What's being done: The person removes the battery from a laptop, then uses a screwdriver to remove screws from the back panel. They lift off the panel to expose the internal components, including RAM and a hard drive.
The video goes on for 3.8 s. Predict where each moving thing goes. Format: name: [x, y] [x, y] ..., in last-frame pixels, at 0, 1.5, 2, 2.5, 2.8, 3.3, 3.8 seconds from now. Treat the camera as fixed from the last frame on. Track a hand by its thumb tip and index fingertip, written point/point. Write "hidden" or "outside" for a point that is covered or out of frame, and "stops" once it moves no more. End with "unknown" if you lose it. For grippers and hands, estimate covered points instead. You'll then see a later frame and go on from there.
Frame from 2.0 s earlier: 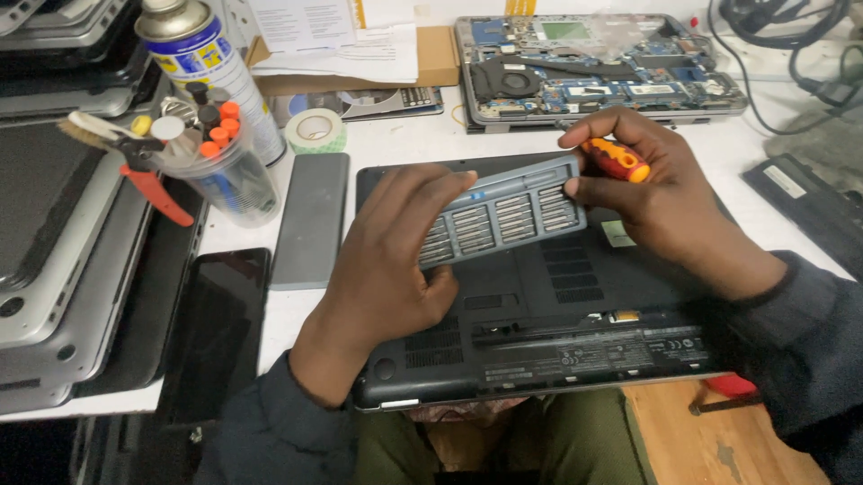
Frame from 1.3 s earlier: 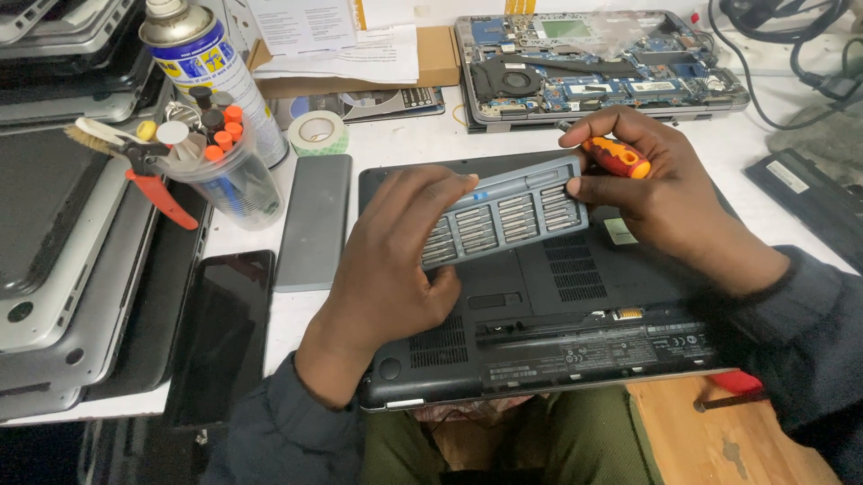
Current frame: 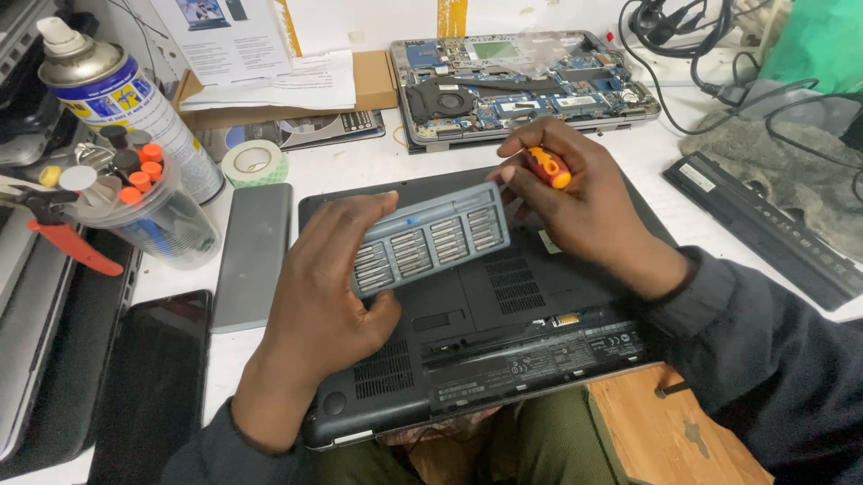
grey screwdriver bit tray: [421, 242] [416, 244] [391, 250] [373, 262] [363, 259] [231, 273] [228, 272]
orange and red screwdriver: [545, 166] [561, 157] [532, 185] [527, 201] [532, 192] stops
left hand: [381, 285]/[394, 200] [376, 296]/[377, 191] [365, 311]/[363, 214] [349, 321]/[330, 220] [338, 316]/[314, 226] [238, 326]/[150, 263] [254, 318]/[149, 282]
right hand: [507, 171]/[508, 159] [520, 188]/[533, 140] [517, 219]/[501, 193] [519, 232]/[502, 209] [519, 221]/[501, 196] [520, 206]/[506, 185] [509, 204]/[503, 186]

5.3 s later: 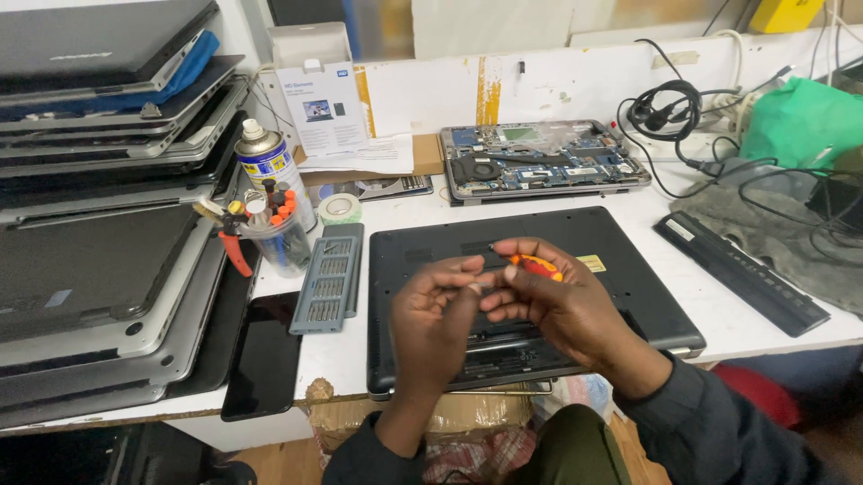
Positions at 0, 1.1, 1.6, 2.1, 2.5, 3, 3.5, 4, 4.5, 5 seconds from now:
orange and red screwdriver: [534, 267] [553, 285] [597, 253] [628, 272] [649, 291] [578, 230] [566, 238] [570, 242] [549, 251] [553, 243]
left hand: [475, 285]/[479, 278] [482, 305]/[489, 299] [478, 363]/[462, 301] [427, 394]/[459, 340] [467, 452]/[466, 384] [523, 280]/[535, 254] [537, 281]/[550, 260] [553, 271]/[562, 256] [557, 281]/[562, 267] [553, 277]/[555, 263]
right hand: [509, 270]/[496, 249] [534, 301]/[545, 283] [600, 255]/[604, 226] [620, 262]/[614, 242] [641, 284]/[632, 261] [565, 247]/[576, 196] [552, 253]/[578, 217] [552, 249]/[582, 229] [550, 261]/[555, 236] [550, 247]/[559, 216]

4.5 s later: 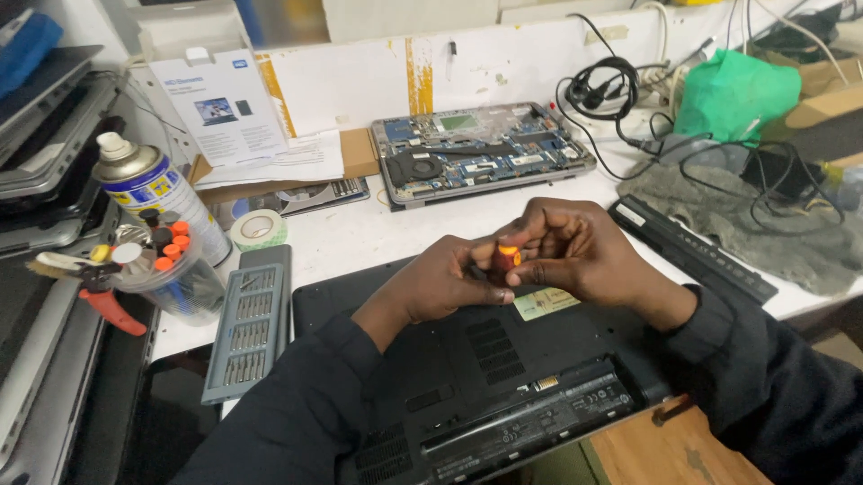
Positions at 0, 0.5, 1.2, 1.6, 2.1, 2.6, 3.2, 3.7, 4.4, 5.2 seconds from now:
orange and red screwdriver: [506, 264] [509, 253] [510, 253] [511, 251] [517, 252] [520, 256] [518, 246] stops
left hand: [518, 296]/[520, 278] [512, 291]/[512, 273] [459, 264]/[463, 248] [456, 259]/[456, 249] [458, 257]/[457, 250] [458, 260]/[458, 251] [463, 266]/[468, 251] [472, 289]/[471, 259] stops
right hand: [508, 279]/[511, 249] [506, 261]/[513, 224] [502, 266]/[507, 224] [515, 252]/[509, 224] [508, 259]/[514, 224] [519, 262]/[516, 235] [526, 253]/[514, 226] [517, 260]/[511, 226] [514, 259]/[518, 226] [529, 249]/[511, 223]

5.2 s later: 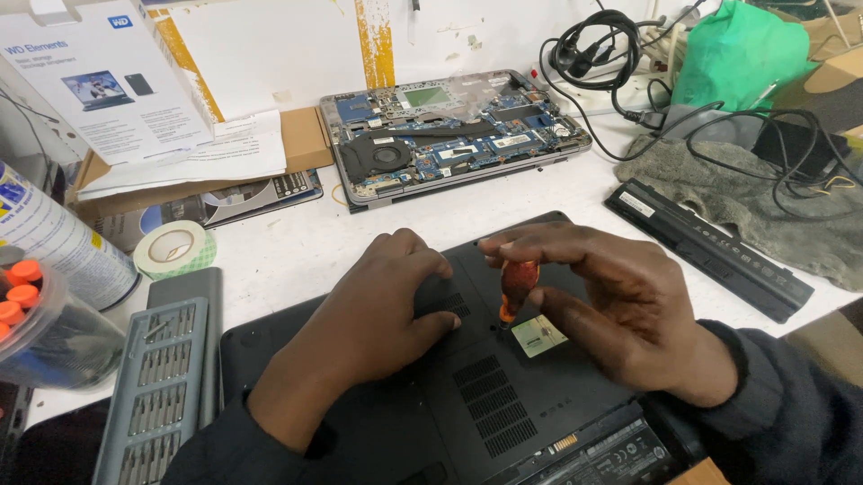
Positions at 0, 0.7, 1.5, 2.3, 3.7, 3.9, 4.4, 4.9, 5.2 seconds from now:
orange and red screwdriver: [516, 283] [512, 289] [709, 310] [657, 359] [661, 354] [663, 360] [681, 354] [669, 346] [674, 357]
right hand: [537, 293]/[509, 255] [530, 306]/[502, 261] [693, 324]/[684, 265] [648, 351]/[650, 336] [713, 358]/[657, 377] [676, 357]/[653, 373] [733, 359]/[658, 386] [677, 363]/[642, 350] [702, 382]/[662, 383]

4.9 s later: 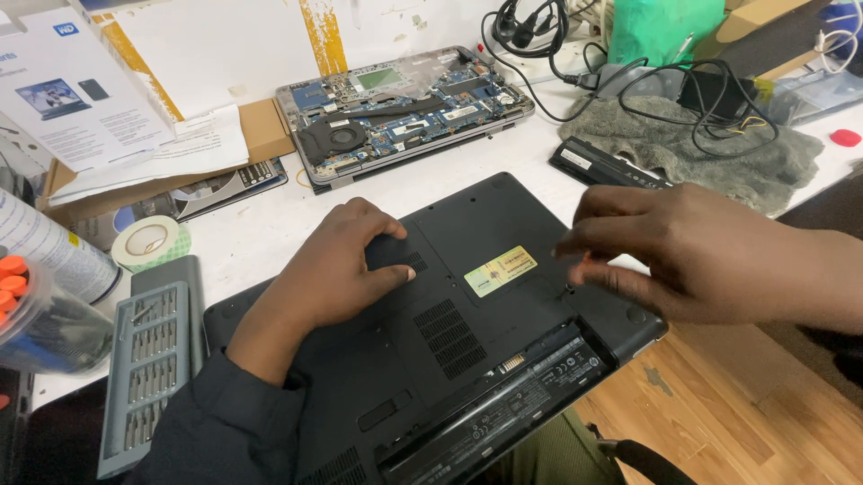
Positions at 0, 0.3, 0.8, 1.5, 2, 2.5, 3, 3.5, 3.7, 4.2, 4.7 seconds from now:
orange and red screwdriver: [584, 263] [585, 269] [575, 275] [580, 277] [595, 286] [600, 276] [601, 283] [607, 283] [612, 272] [617, 269] [601, 290]
left hand: [408, 275]/[405, 240] [409, 274]/[405, 239] [408, 275]/[405, 239] [408, 272]/[404, 240] [449, 348]/[418, 269] [479, 399]/[442, 288] stops
right hand: [589, 275]/[565, 271] [605, 285]/[579, 292] [589, 286]/[568, 290] [593, 289]/[568, 293] [582, 282]/[561, 282] [632, 274]/[574, 292] [600, 286]/[570, 280] [612, 281]/[583, 293] [622, 280]/[579, 293] [599, 294]/[577, 285] [597, 290]/[569, 288]

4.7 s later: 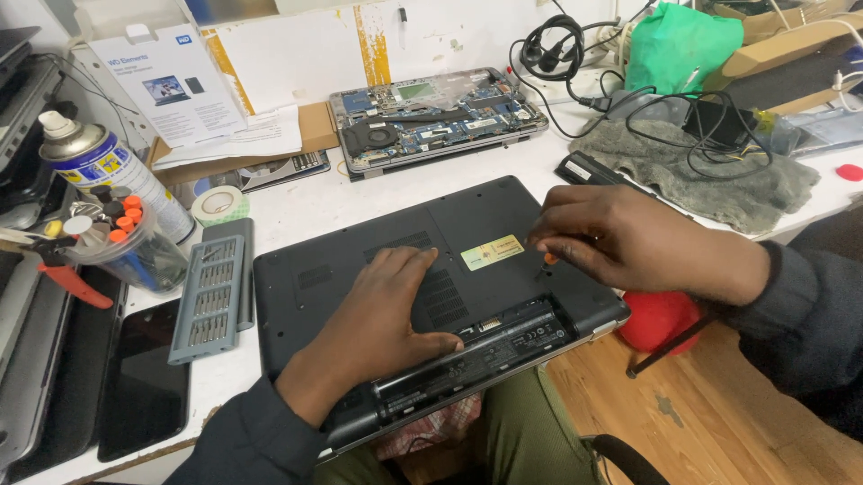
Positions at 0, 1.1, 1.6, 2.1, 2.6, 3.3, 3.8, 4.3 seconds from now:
orange and red screwdriver: [552, 255] [557, 239] [555, 239] [563, 237] [570, 248] [563, 230] [512, 204] [465, 214]
left hand: [459, 347]/[439, 250] [467, 345]/[432, 246] [473, 339]/[440, 260] [481, 339]/[447, 263] [482, 341]/[450, 260] [481, 346]/[450, 264] [436, 343]/[420, 262] [405, 371]/[379, 297]
right hand: [547, 253]/[529, 253] [567, 256]/[533, 273] [548, 253]/[533, 248] [548, 237]/[535, 236] [569, 249]/[558, 273] [543, 255]/[543, 245] [506, 216]/[495, 208] [465, 226]/[450, 222]

